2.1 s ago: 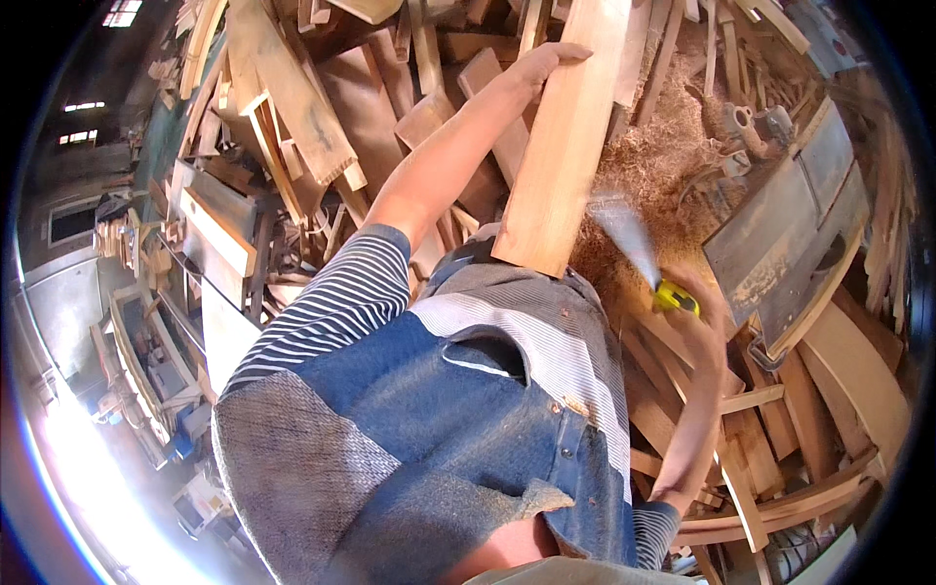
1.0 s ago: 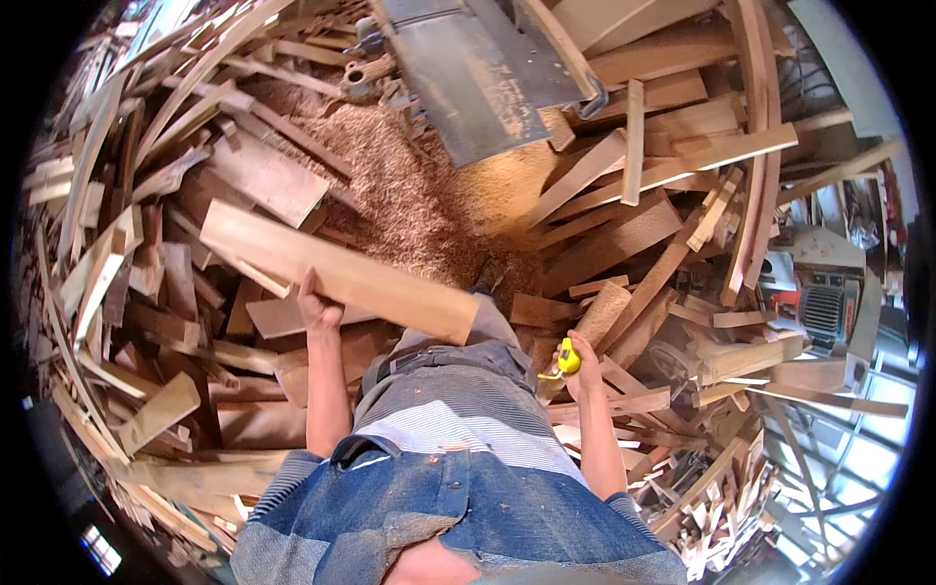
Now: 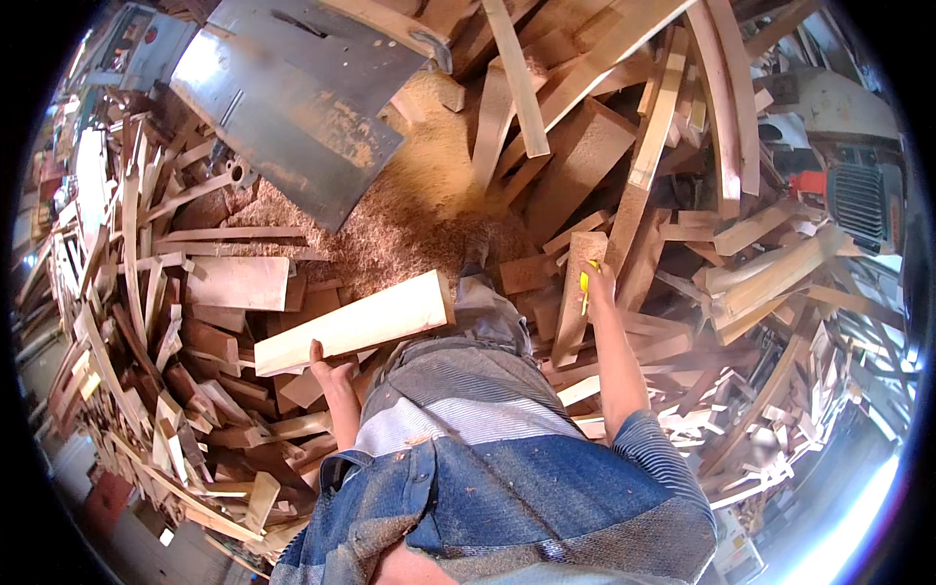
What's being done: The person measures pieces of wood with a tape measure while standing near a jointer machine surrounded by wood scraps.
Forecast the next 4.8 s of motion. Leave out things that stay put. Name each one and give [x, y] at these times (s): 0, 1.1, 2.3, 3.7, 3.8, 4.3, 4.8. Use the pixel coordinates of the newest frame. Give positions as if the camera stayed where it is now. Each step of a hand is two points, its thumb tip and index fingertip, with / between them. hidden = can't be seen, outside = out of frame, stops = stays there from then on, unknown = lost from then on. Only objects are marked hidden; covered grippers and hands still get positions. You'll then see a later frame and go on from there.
light wooden board: [355, 325] [333, 311] [325, 277] [263, 109] [257, 108] [217, 82] [202, 70]
yellow tape measure: [588, 278] [575, 125] [664, 65] stops
left hand: [310, 340]/[324, 332] [338, 360]/[307, 335] [298, 283]/[307, 273] [320, 210]/[318, 214] [336, 242]/[326, 246] [348, 257]/[330, 261] [329, 255]/[313, 257]
right hand: [583, 262]/[588, 262] [579, 110]/[585, 105] [537, 168]/[542, 142] [325, 148]/[302, 120] [318, 143]/[295, 117] [258, 95]/[244, 77] [234, 76]/[221, 62]

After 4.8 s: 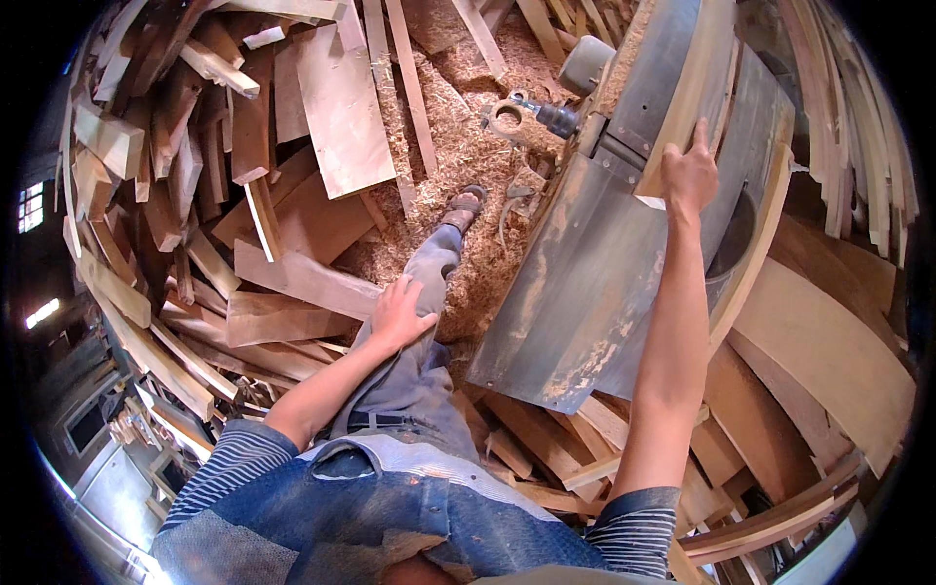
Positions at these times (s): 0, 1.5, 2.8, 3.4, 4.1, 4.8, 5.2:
light wooden board: [699, 85] [659, 161] [609, 285] [555, 346] [596, 281] [634, 212] [665, 166]
left hand: [432, 317]/[420, 285] [437, 321]/[423, 291] [486, 329]/[472, 300] [569, 355]/[559, 322] [613, 285]/[603, 247] [669, 204]/[644, 155] [460, 257]/[452, 243]
right hand: [678, 151]/[703, 120] [616, 255]/[649, 222] [540, 371]/[572, 354] [481, 444]/[508, 437] [512, 402]/[545, 382] [564, 334]/[604, 305] [613, 268]/[652, 235]

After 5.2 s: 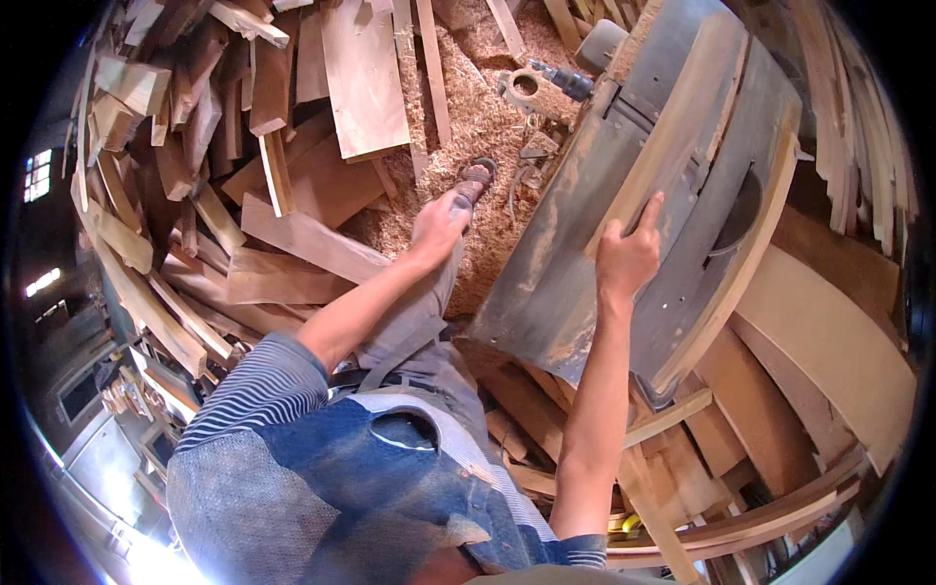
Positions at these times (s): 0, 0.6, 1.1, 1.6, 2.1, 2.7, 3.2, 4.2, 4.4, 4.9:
light wooden board: [674, 129] [701, 73] [717, 45] [668, 189] [617, 252] [618, 246] [661, 153] [702, 70] [663, 134] [677, 102]
left hand: [470, 212]/[463, 199] [450, 222]/[439, 207] [453, 227]/[442, 213] [576, 222]/[590, 226] [605, 302]/[601, 279] [540, 286]/[525, 256] [443, 288]/[425, 260] [438, 274]/[422, 244] stops
right hand: [623, 226]/[661, 195] [676, 140]/[708, 115] [698, 101]/[726, 83] [672, 296]/[666, 253] [560, 374]/[584, 346] [531, 347]/[574, 328] [594, 252]/[638, 224] [670, 148]/[702, 122] [601, 243]/[646, 211] [631, 195]/[667, 165]

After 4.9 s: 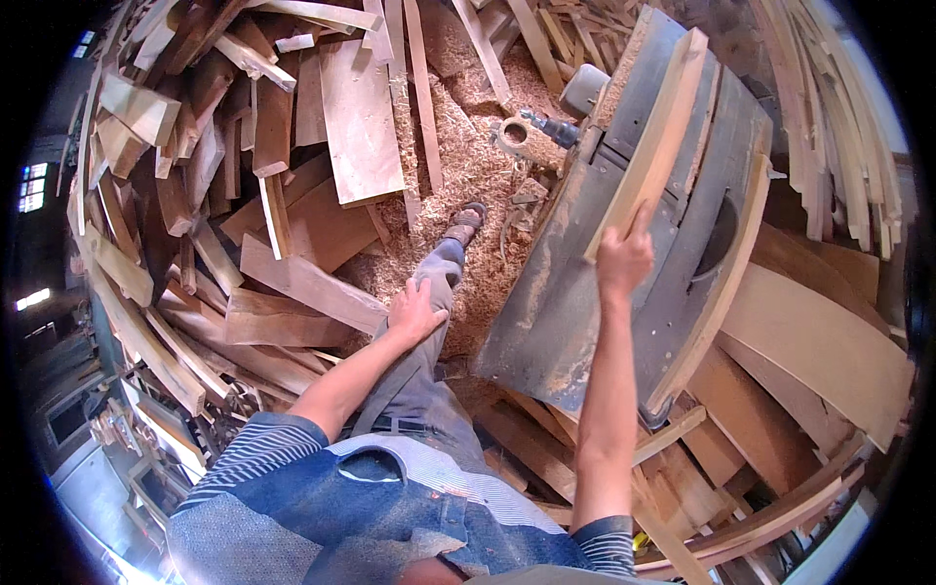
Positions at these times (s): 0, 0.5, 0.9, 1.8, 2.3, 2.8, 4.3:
light wooden board: [657, 143] [688, 72] [678, 103] [625, 171] [667, 74] [669, 114] [698, 103]
right hand: [618, 233]/[649, 203] [673, 126]/[696, 105] [655, 175]/[680, 148] [573, 288]/[608, 256] [651, 132]/[675, 109] [644, 199]/[672, 167] [681, 164]/[703, 141]

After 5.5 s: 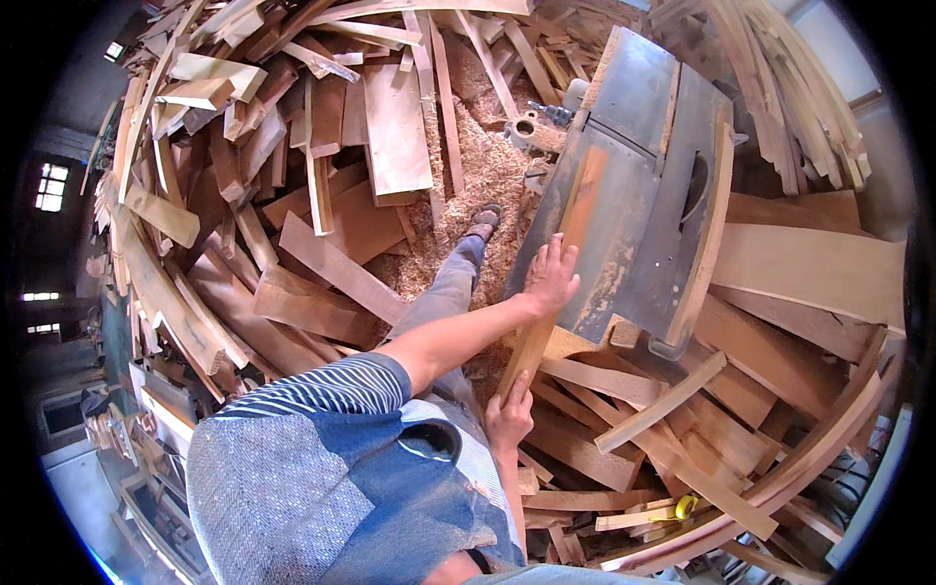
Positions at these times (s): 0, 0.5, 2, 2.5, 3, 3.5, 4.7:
light wooden board: [553, 275] [575, 221] [594, 163] [561, 246] [594, 162] [614, 112] [632, 89]
left hand: [577, 277]/[573, 247] [593, 222]/[594, 194] [610, 157]/[611, 134] [575, 245]/[578, 216] [609, 159]/[609, 133] [635, 109]/[632, 89] [544, 129]/[538, 128]
right hand: [503, 395]/[529, 371] [525, 344]/[553, 315] [547, 267]/[577, 233] [503, 366]/[530, 336] [551, 268]/[576, 233] [584, 195]/[606, 164] [624, 129]/[646, 108]

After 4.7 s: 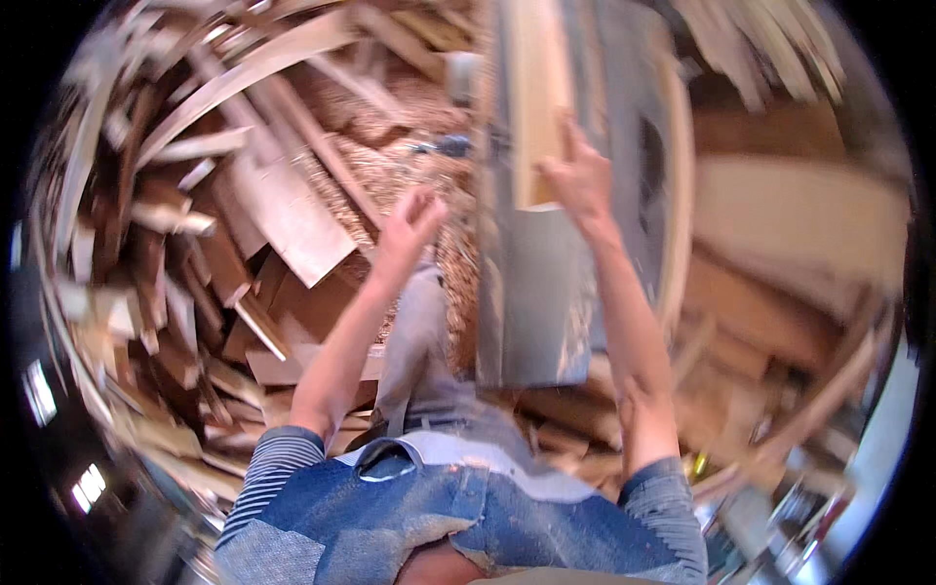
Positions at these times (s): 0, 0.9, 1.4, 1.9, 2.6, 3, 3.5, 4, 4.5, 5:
light wooden board: [538, 91] [594, 439] [498, 480] [409, 522] [291, 535] [296, 561] [297, 564] [316, 490] [348, 469] [352, 482]
yellow tape measure: [698, 465] [705, 433] [693, 437] outside outside hidden hidden [447, 556] [468, 502] [467, 498]
left hand: [441, 209]/[433, 194] [541, 468]/[608, 419] [442, 491]/[531, 473] [369, 531]/[427, 505] [299, 537]/[320, 528] [304, 561]/[322, 553] [308, 567]/[322, 553] [286, 503]/[290, 481] [304, 484]/[310, 452] [310, 496]/[316, 467]
right hand: [544, 161]/[565, 110] [696, 424]/[700, 428] [696, 440]/[700, 430] outside outside unknown

